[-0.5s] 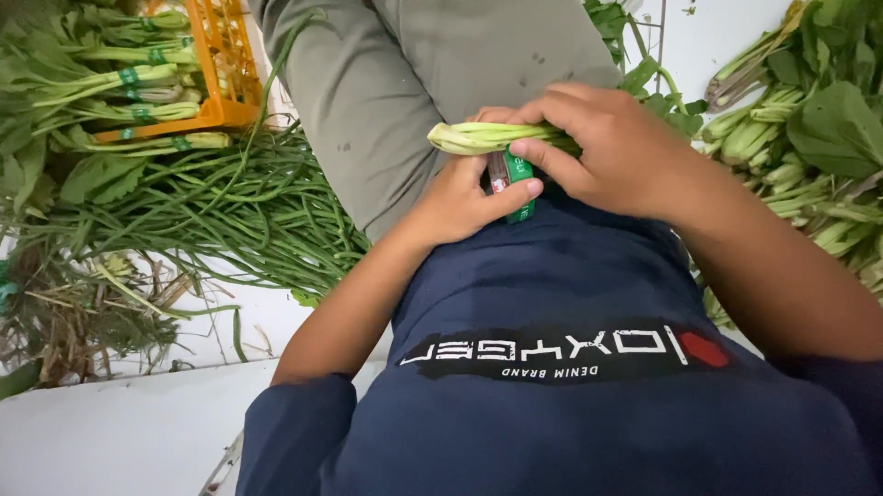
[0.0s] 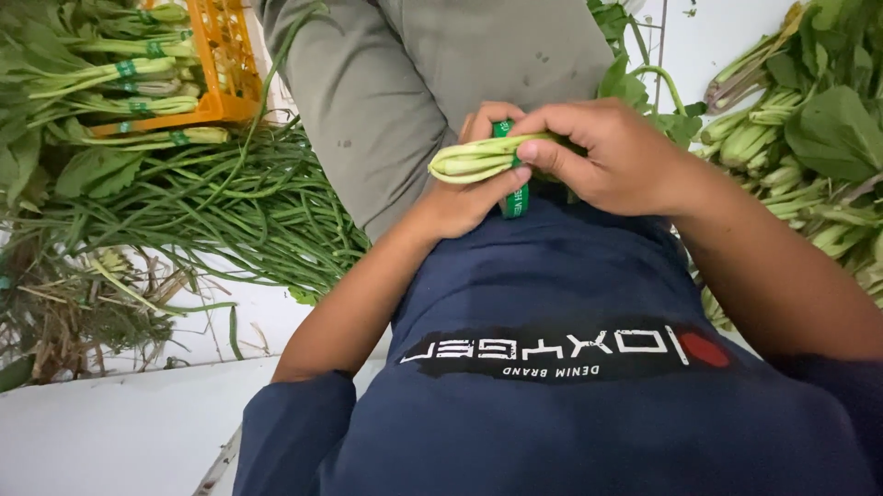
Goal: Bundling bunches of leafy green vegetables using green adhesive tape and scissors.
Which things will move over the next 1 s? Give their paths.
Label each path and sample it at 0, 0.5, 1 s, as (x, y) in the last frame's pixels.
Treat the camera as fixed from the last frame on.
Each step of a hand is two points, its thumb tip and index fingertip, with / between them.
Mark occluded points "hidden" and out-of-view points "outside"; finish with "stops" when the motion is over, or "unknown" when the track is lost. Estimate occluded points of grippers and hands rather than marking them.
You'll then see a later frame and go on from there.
bunch of leafy greens with pale stems: (527, 150) (531, 168) (529, 163)
right hand: (530, 151)/(513, 146) (536, 167)/(526, 163) (529, 162)/(521, 149)

